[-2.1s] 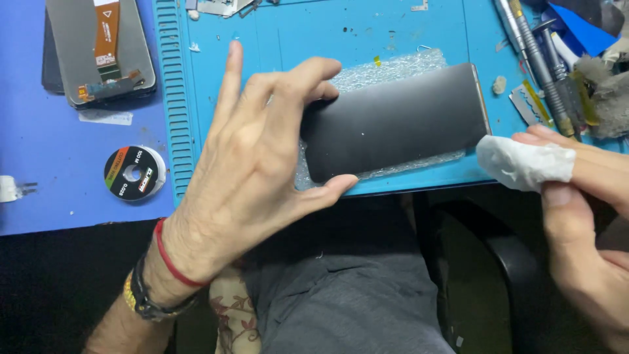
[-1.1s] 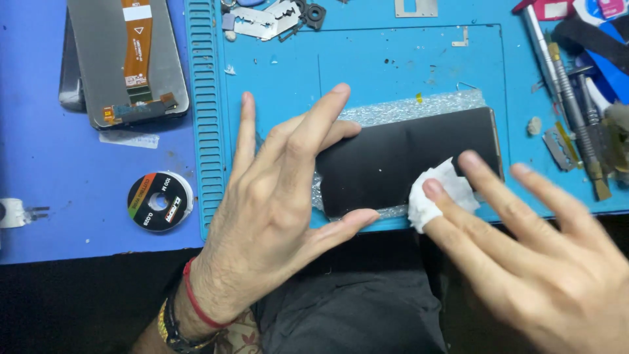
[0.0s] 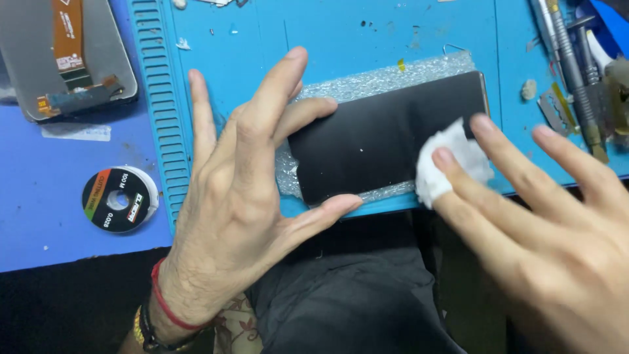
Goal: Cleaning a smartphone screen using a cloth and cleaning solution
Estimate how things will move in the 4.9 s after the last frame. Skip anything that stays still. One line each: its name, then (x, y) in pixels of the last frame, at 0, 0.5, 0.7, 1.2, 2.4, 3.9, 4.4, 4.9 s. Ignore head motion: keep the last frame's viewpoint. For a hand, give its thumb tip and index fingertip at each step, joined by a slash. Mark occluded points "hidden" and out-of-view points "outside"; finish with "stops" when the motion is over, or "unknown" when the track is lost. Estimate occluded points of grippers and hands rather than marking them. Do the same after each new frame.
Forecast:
white cleaning cloth: (449, 163) (453, 93) (450, 103) (476, 158) (496, 113) (492, 82) (500, 93) (559, 130)
black smartphone screen: (390, 139) (393, 141) (392, 139) (403, 139) (416, 137) (407, 124) (410, 126) (416, 132)
left hand: (370, 196)/(290, 72) (371, 200)/(287, 68) (367, 202)/(286, 69) (373, 203)/(297, 73) (378, 203)/(310, 80) (374, 191)/(308, 69) (378, 190)/(308, 69) (380, 194)/(307, 64)
right hand: (469, 201)/(430, 166) (486, 138)/(440, 121) (487, 168)/(438, 127) (493, 199)/(456, 163) (527, 171)/(480, 144) (515, 136)/(474, 97) (519, 133)/(471, 97) (583, 163)/(552, 130)

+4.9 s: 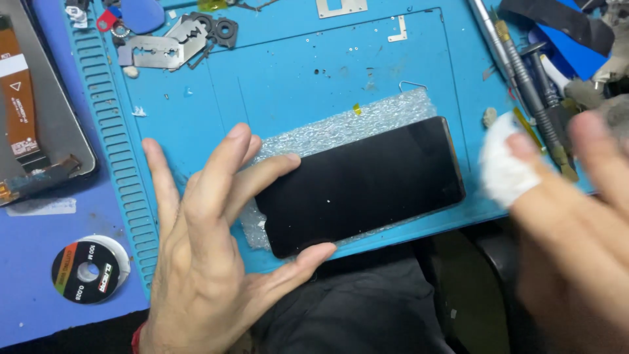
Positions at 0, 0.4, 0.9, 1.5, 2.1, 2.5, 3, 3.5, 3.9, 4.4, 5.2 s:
white cleaning cloth: (508, 161) (449, 133) (461, 166) (502, 210) (460, 177) (494, 196) (464, 185) (469, 188) (458, 153) (460, 146) (450, 137)
black smartphone screen: (359, 187) (363, 200) (366, 202) (369, 197) (370, 196) (363, 194) (348, 184) (350, 176) stops
left hand: (336, 245)/(236, 139) (340, 252)/(241, 153) (342, 253)/(249, 154) (342, 251)/(253, 150) (344, 248)/(256, 155) (360, 245)/(302, 150) (408, 205)/(402, 110) (405, 209)/(388, 98) (405, 213)/(384, 96) (404, 214)/(388, 94) (405, 218)/(378, 91)
right hand: (534, 194)/(502, 161) (468, 156)/(431, 147) (467, 199)/(443, 175) (545, 247)/(496, 221) (438, 196)/(454, 193) (523, 211)/(488, 202) (488, 241)/(453, 206) (491, 236)/(450, 210) (487, 188)/(440, 169) (491, 176)/(444, 163) (479, 165)/(437, 159)

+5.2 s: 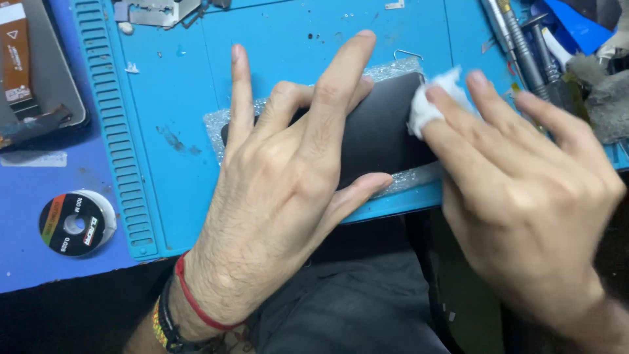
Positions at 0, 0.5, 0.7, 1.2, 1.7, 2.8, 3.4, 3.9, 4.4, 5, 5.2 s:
white cleaning cloth: (436, 102) (445, 141) (447, 146) (500, 177) (456, 154) (457, 141) (443, 145) (423, 139) (473, 201) (444, 160) (447, 158)
black smartphone screen: (328, 138) (329, 143) (332, 139) (340, 138) (335, 137) (333, 139) (333, 139) (329, 142) (334, 144) (332, 152) (335, 149)
right hand: (463, 131)/(423, 127) (460, 174)/(426, 151) (464, 185)/(431, 168) (549, 213)/(489, 193) (461, 200)/(437, 174) (477, 183)/(448, 167) (461, 190)/(428, 173) (441, 185)/(408, 162) (510, 232)/(464, 204) (473, 191)/(429, 172) (472, 198)/(432, 181)

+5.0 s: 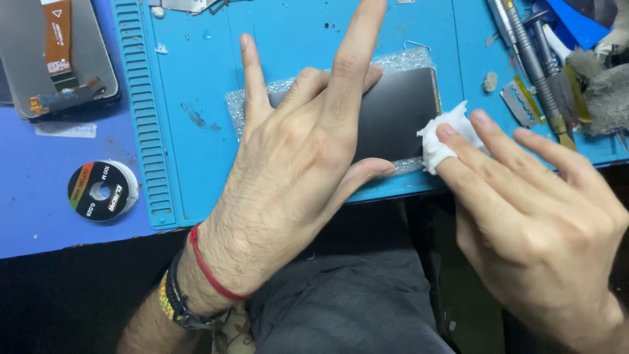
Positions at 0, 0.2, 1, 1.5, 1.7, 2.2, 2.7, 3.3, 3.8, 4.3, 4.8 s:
white cleaning cloth: (446, 138) (449, 136) (506, 138) (402, 128) (387, 120) (377, 141) (361, 164) (404, 145) (371, 150) (376, 159) (448, 169)
left hand: (397, 180)/(366, 14) (399, 178)/(370, 15) (385, 177)/(357, 31) (343, 179)/(271, 47) (342, 182)/(266, 50) (343, 184)/(268, 54) (340, 185)/(270, 54) (346, 180)/(270, 50) (352, 177)/(263, 57) (352, 178)/(272, 52) (352, 184)/(265, 58)
right hand: (473, 166)/(432, 150) (472, 172)/(435, 158) (518, 166)/(502, 139) (421, 167)/(395, 155) (417, 149)/(379, 142) (391, 179)/(368, 158) (376, 205)/(351, 179) (426, 177)/(405, 159) (384, 163)/(366, 160) (386, 179)/(369, 169) (461, 178)/(444, 179)

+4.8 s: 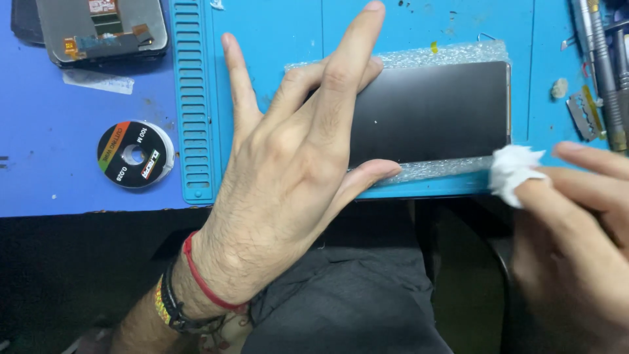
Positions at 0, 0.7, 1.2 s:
white cleaning cloth: (516, 173) (457, 153) (446, 149)
right hand: (529, 185)/(511, 184) (476, 190)/(450, 170) (455, 177)/(437, 165)

